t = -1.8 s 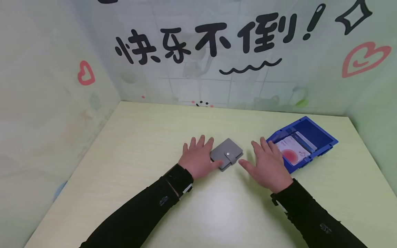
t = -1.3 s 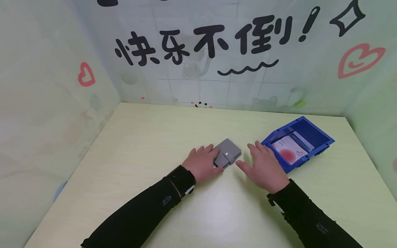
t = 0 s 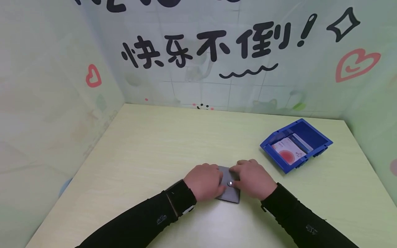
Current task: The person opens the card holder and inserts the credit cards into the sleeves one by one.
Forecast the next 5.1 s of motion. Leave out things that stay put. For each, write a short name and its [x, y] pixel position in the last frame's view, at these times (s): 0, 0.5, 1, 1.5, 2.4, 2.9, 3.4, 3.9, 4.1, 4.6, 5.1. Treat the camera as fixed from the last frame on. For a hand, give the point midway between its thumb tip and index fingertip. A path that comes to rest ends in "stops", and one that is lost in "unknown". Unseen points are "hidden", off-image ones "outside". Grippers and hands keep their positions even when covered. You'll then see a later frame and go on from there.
left hand: [216, 185] [223, 178] [221, 179] [221, 180] [223, 181] [223, 181] [223, 181] [223, 182] [226, 182] [235, 191] [234, 186]
right hand: [228, 175] [226, 176] [227, 181] [227, 181] [226, 180] [226, 179] [228, 180] [236, 178] [240, 177] [244, 180] [245, 180]

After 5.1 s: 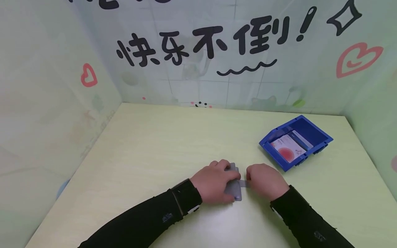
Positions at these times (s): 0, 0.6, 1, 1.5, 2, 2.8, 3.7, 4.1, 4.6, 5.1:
gray card holder with snap strap: [230, 183] [227, 183] [221, 180] [218, 180] stops
left hand: [233, 185] [219, 174] [206, 169] [204, 166] [203, 169] [204, 173] stops
right hand: [244, 179] [244, 180] [246, 180] [247, 180] [247, 180] [250, 163] [279, 148] stops

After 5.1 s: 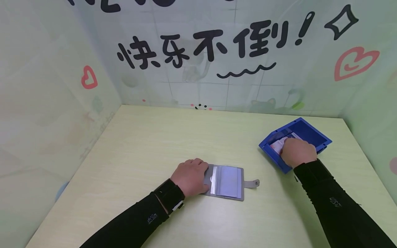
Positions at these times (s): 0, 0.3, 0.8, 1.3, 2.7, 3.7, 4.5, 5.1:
white card with red circles: [283, 145] [283, 145] [284, 145] [285, 146] [242, 152] [221, 162] [216, 173] [218, 174]
left hand: [204, 175] [204, 175] [204, 175] [204, 175] [217, 156] [210, 153] [209, 163] [210, 165]
right hand: [279, 153] [279, 151] [279, 145] [283, 139] [240, 149] [229, 169] [230, 179] [230, 179]

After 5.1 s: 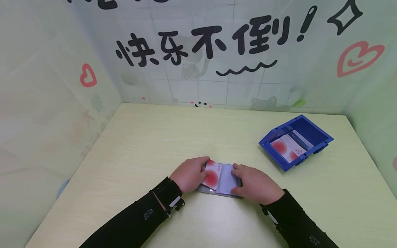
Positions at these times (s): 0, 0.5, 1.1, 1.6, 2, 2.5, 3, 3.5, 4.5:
white card with red circles: [212, 175] [214, 176] [216, 177] [220, 178] [223, 179] [225, 179] [226, 179] stops
left hand: [207, 165] [210, 166] [212, 168] [215, 170] [216, 171] stops

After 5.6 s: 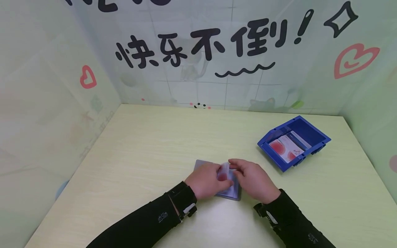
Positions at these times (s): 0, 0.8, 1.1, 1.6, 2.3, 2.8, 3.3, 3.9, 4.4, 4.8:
white card with red circles: [225, 176] [213, 173] [211, 174] [208, 176] [207, 176] [207, 176] [209, 177] stops
left hand: [224, 178] [210, 170] [207, 160] [204, 165] [202, 165] [203, 169] [207, 175] stops
right hand: [227, 164] [225, 174] stops

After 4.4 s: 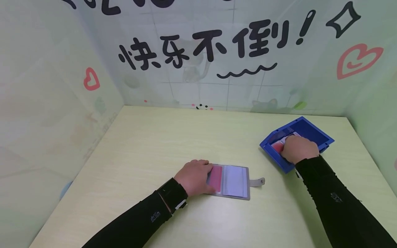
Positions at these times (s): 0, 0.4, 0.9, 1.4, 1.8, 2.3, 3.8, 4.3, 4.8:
white card with red circles: [287, 148] [286, 147] [284, 146] [284, 144] [276, 145] [238, 168] [226, 178] stops

